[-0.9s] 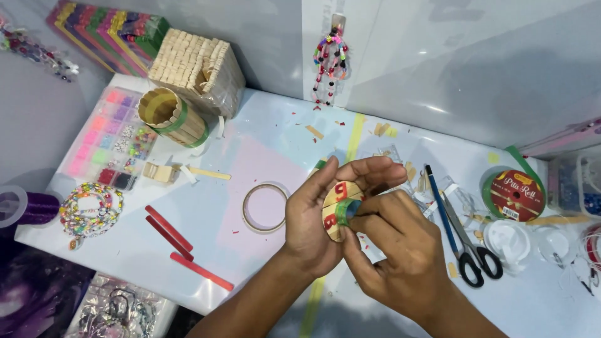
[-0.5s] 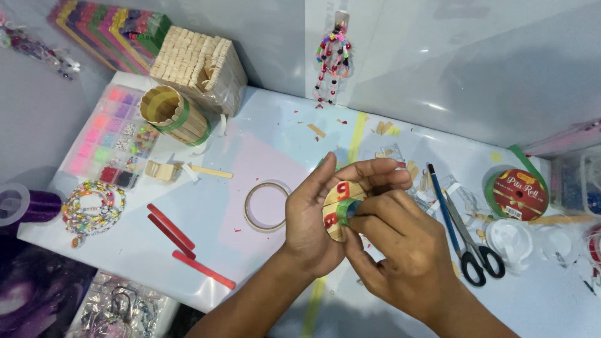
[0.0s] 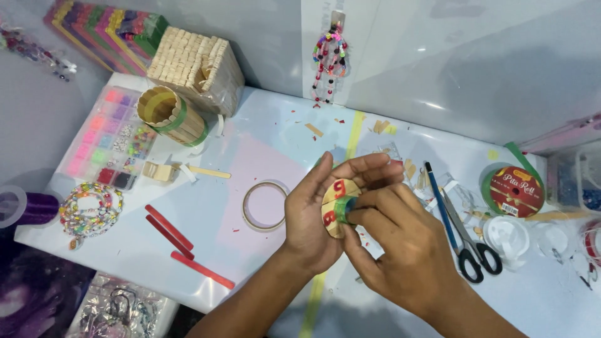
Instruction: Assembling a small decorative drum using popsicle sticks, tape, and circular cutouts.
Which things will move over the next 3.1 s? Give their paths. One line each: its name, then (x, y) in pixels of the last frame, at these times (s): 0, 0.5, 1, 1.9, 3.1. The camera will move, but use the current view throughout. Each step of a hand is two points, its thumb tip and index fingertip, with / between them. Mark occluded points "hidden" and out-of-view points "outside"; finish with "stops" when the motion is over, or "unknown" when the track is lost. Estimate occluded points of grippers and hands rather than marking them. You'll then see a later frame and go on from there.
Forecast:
round wooden lid with green ribbon loop and red letters: (340, 207) (337, 207) (334, 205) (353, 167) (424, 164)
popsicle stick drum body with green and red bands: hidden hidden hidden (318, 199) (316, 169)
left hand: (328, 154)/(385, 160) (315, 164)/(377, 151) (306, 168)/(355, 126) (325, 162)/(334, 126) (312, 175)/(312, 115)
right hand: (344, 220)/(349, 220) (340, 220)/(343, 220) (333, 218)/(338, 220) (361, 181)/(364, 176) (446, 172)/(439, 163)

